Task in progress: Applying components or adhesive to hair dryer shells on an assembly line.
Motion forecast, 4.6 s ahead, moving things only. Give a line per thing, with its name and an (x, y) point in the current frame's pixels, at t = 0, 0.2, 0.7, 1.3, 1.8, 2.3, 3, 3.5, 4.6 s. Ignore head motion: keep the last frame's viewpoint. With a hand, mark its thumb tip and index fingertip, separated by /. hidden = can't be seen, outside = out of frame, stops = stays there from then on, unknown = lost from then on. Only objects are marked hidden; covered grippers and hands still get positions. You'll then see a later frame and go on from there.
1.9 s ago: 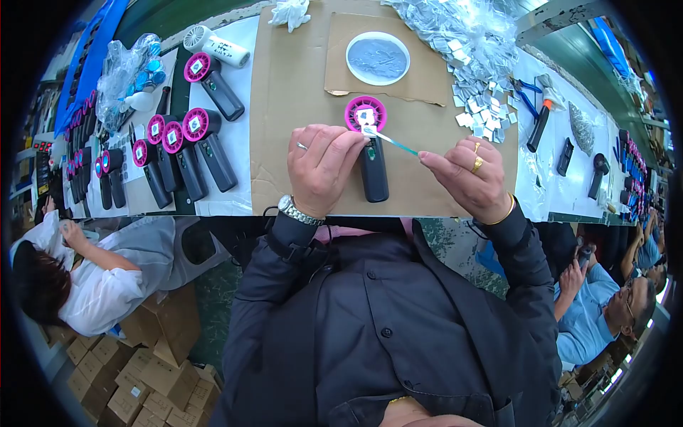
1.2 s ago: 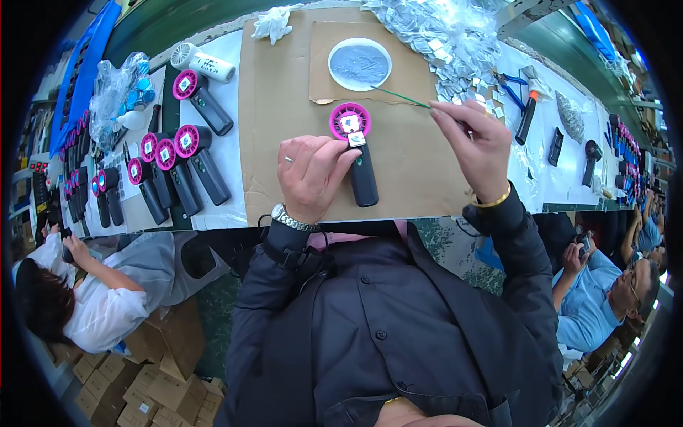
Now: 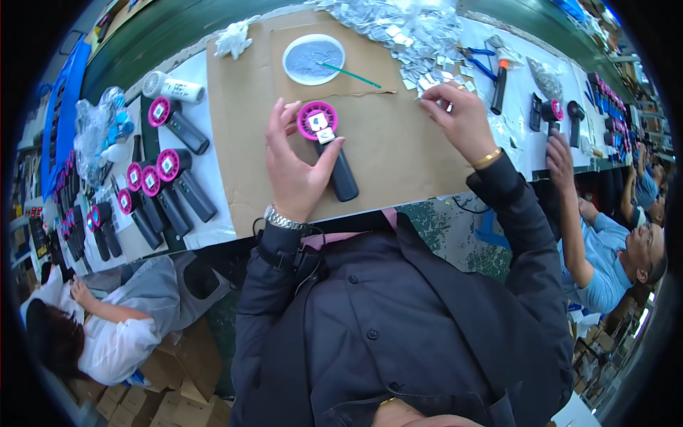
black handheld fan with pink head: (330, 151) (337, 156) (341, 163) stops
small square metal plate: (420, 100) (388, 117) (331, 126) (331, 130) (331, 130) (333, 128) (332, 128) hidden hidden
left hand: (340, 141)/(282, 99) (344, 143)/(288, 99) (349, 148)/(296, 102) (349, 148)/(297, 102) unknown
right hand: (423, 104)/(425, 99) (399, 114)/(399, 105) (333, 122)/(332, 115) (330, 124)/(332, 119) (330, 123)/(333, 114) (334, 124)/(334, 107) (350, 148)/(356, 134) (341, 132)/(334, 122) (341, 132)/(334, 112)

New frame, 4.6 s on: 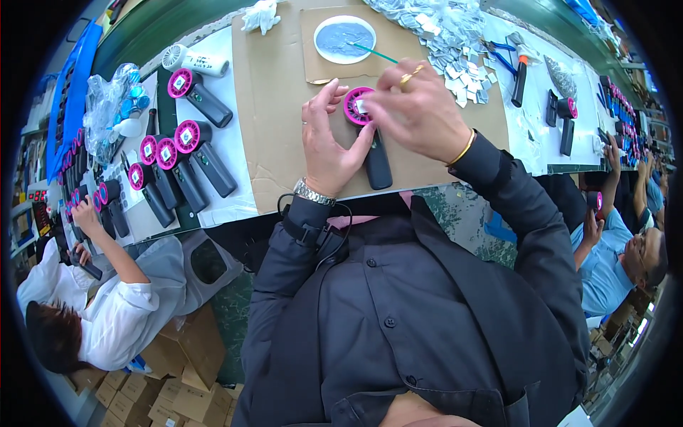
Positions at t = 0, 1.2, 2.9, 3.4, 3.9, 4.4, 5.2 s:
thin green applicator stick: (376, 53) (384, 38) (395, 110) (385, 116) (385, 121) (399, 102) (362, 44)
right hand: (372, 110)/(367, 91) (397, 39)/(397, 35) (431, 122)/(424, 105) (420, 140)/(404, 128) (419, 146)/(403, 134) (423, 117)/(421, 103) (386, 52)/(376, 39)

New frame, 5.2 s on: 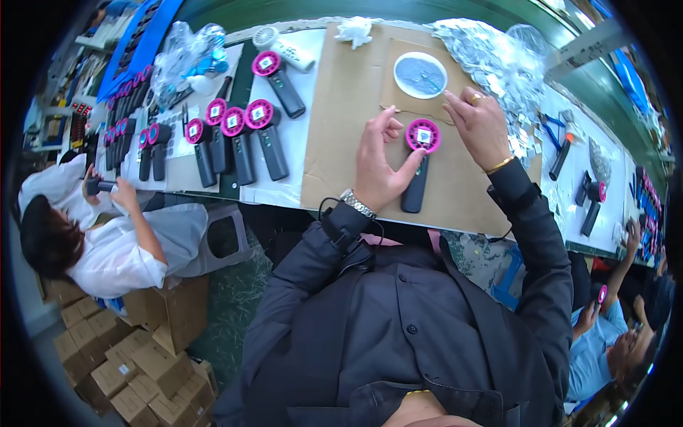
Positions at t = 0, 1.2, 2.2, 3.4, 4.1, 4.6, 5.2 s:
black handheld fan with pink head: (418, 165) (310, 149) (279, 147) (259, 137) stops
black handheld fan with pink head: (280, 83) (280, 83) (280, 83) (280, 83) (284, 79) (292, 135) (286, 145)
left hand: (421, 153)/(393, 107) (329, 153)/(272, 111) (294, 155)/(246, 122) (306, 100)/(262, 75) (301, 92)/(262, 79) (303, 167)/(266, 144) (281, 158)/(264, 142)
right hand: (454, 100)/(448, 85) (455, 169)/(452, 156) (439, 178)/(436, 168) (440, 182)/(437, 170) (438, 183)/(435, 172) stops

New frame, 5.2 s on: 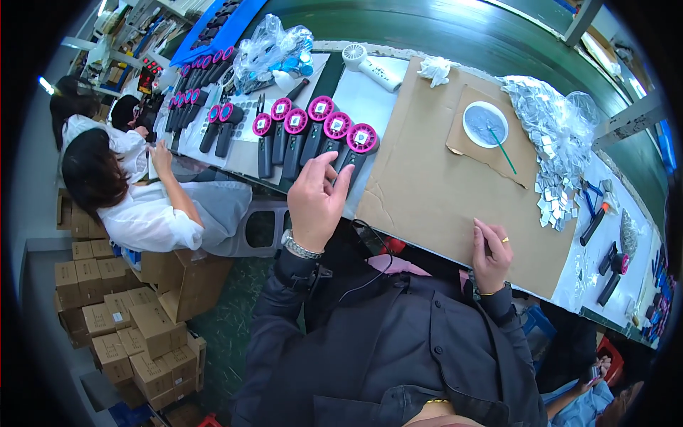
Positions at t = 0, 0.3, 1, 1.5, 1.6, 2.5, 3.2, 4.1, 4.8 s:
black handheld fan with pink head: (615, 279) (615, 279) (612, 268) (561, 240) (519, 230) (478, 214) (484, 213) (480, 206) (479, 204)
thin green applicator stick: (503, 149) (503, 149) (503, 149) (503, 149) (503, 149) (503, 149) (503, 149) (509, 133) (505, 139)
left hand: (346, 172)/(334, 154) (363, 163)/(367, 152) (423, 188)/(424, 180) (465, 207)/(470, 176) (486, 212)/(485, 168) (460, 190)/(461, 180) (467, 202)/(478, 193) stops
right hand: (477, 228)/(476, 219) (480, 226)/(481, 216) (604, 272)/(619, 281) (538, 250)/(570, 235) (497, 244)/(526, 221) (447, 237)/(467, 212) (503, 172)/(516, 157) (518, 141)/(519, 140) (517, 148)/(514, 145)

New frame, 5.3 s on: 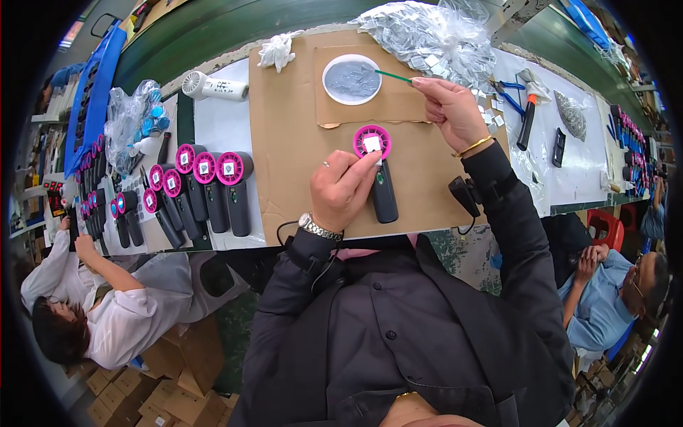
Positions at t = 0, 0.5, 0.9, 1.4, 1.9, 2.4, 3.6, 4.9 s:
thin green applicator stick: (393, 76) (412, 79) (404, 78) (398, 66) (414, 113) (392, 158) (403, 147) (406, 157)
left hand: (371, 167)/(377, 153) (384, 166)/(386, 153) (381, 166)/(383, 152) (373, 166)/(377, 153) (374, 167)/(373, 157) (374, 166)/(374, 157) (369, 168)/(372, 160) (369, 168)/(368, 163)
right hand: (421, 80)/(410, 80) (429, 81)/(428, 77) (426, 76)/(420, 76) (429, 73)/(421, 75) (453, 131)/(450, 116) (429, 176)/(412, 167) (428, 160)/(426, 146) (436, 166)/(431, 153)

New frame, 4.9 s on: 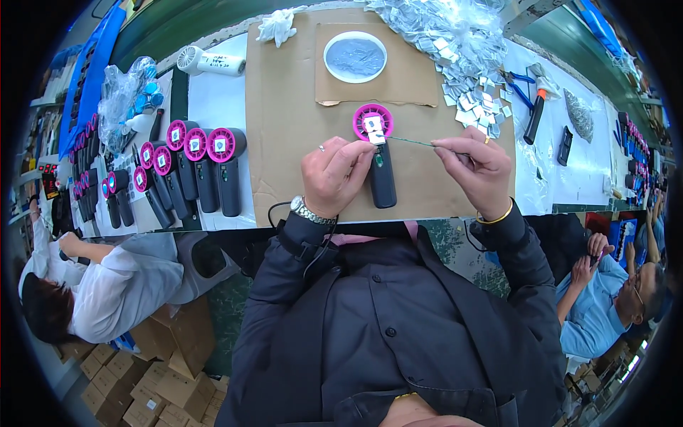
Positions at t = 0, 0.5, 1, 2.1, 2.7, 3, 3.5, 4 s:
black handheld fan with pink head: (379, 157) (379, 157) (379, 157) (377, 156) (377, 156) (379, 164) (381, 171) (381, 171)
thin green applicator stick: (410, 141) (403, 148) (412, 152) (385, 81) stops
small square metal plate: hidden hidden hidden hidden (473, 131) (436, 136) (375, 135) (375, 138)
left hand: (369, 150)/(369, 144) (368, 147)/(366, 140) (369, 148)/(367, 141) (377, 151)/(342, 113) (389, 146)/(346, 90) (384, 150)/(348, 95) (387, 159)/(351, 104) (387, 160)/(353, 105)
right hand: (441, 153)/(437, 139) (441, 167)/(427, 158) (444, 166)/(436, 156) (485, 116)/(486, 109) (475, 131)/(474, 122) (449, 136)/(443, 123) (383, 128)/(380, 123) (382, 134)/(378, 130)

